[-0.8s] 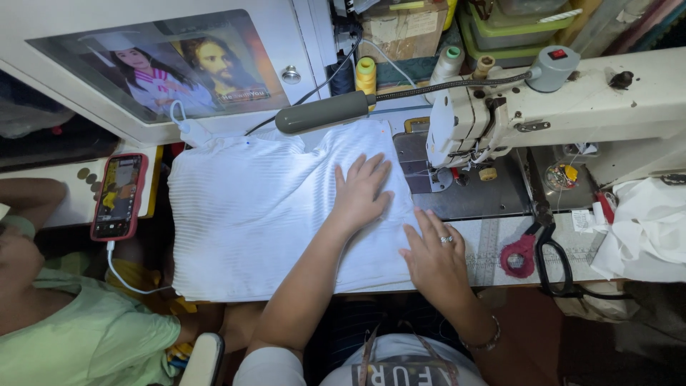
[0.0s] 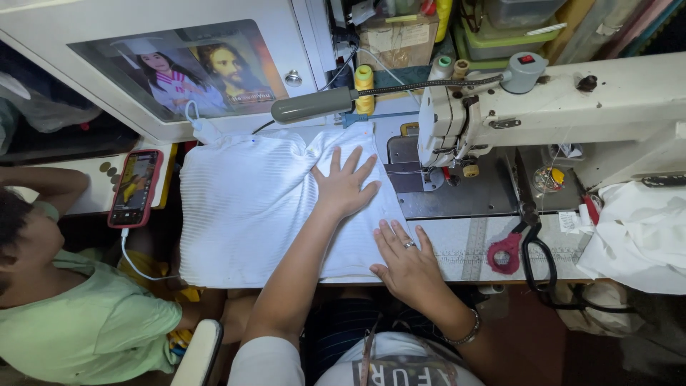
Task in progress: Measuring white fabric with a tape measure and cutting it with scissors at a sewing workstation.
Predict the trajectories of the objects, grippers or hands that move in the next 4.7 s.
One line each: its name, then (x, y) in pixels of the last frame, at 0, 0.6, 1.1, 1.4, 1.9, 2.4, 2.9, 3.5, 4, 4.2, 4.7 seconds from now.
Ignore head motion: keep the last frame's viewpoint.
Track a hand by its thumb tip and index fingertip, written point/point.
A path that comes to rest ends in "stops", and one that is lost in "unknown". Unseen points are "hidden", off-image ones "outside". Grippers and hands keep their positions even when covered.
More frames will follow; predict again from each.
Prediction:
left hand: (379, 180)/(374, 156) (367, 181)/(360, 155) (375, 232)/(366, 199) (376, 245)/(372, 212) (389, 274)/(384, 236) (383, 293)/(385, 251) (359, 269)/(361, 273) (378, 284)/(379, 281) (391, 277)/(389, 281) (392, 273)/(391, 273) (392, 277)/(395, 279)
right hand: (371, 266)/(376, 231) (376, 293)/(377, 256) (416, 260)/(400, 238) (376, 199)/(360, 190) (364, 163)/(354, 154) (342, 161)/(346, 138) (396, 267)/(387, 254) (401, 270)/(395, 268) (391, 207)/(390, 206) (371, 183)/(371, 177) (378, 179)/(368, 169)

